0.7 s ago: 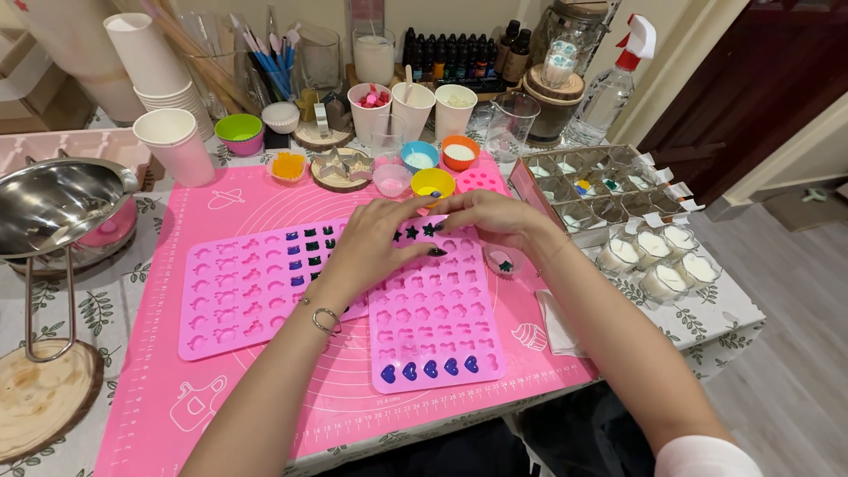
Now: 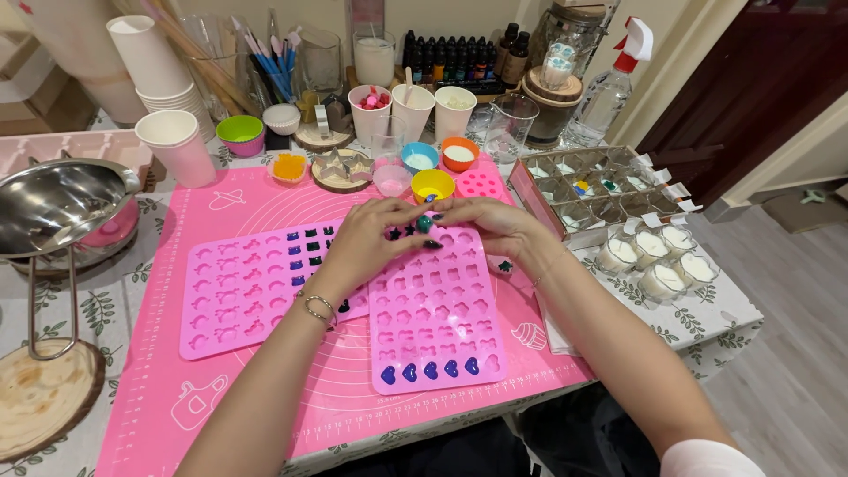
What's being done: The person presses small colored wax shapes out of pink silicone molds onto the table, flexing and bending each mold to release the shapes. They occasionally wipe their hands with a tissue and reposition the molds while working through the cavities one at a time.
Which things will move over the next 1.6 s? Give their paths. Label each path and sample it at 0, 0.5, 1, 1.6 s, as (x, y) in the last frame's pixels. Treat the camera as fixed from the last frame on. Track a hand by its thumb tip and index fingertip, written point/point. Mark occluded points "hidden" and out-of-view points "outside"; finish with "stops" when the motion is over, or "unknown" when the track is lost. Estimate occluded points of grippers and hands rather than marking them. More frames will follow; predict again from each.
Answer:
dark green wax star: (424, 224) (424, 226) (436, 220) (463, 229)
left hand: (426, 246)/(424, 213) (425, 237)/(421, 217) (428, 221)/(423, 191) (443, 222)/(446, 200)
right hand: (442, 222)/(427, 212) (446, 222)/(431, 210) (451, 222)/(443, 209) (480, 231)/(470, 223)

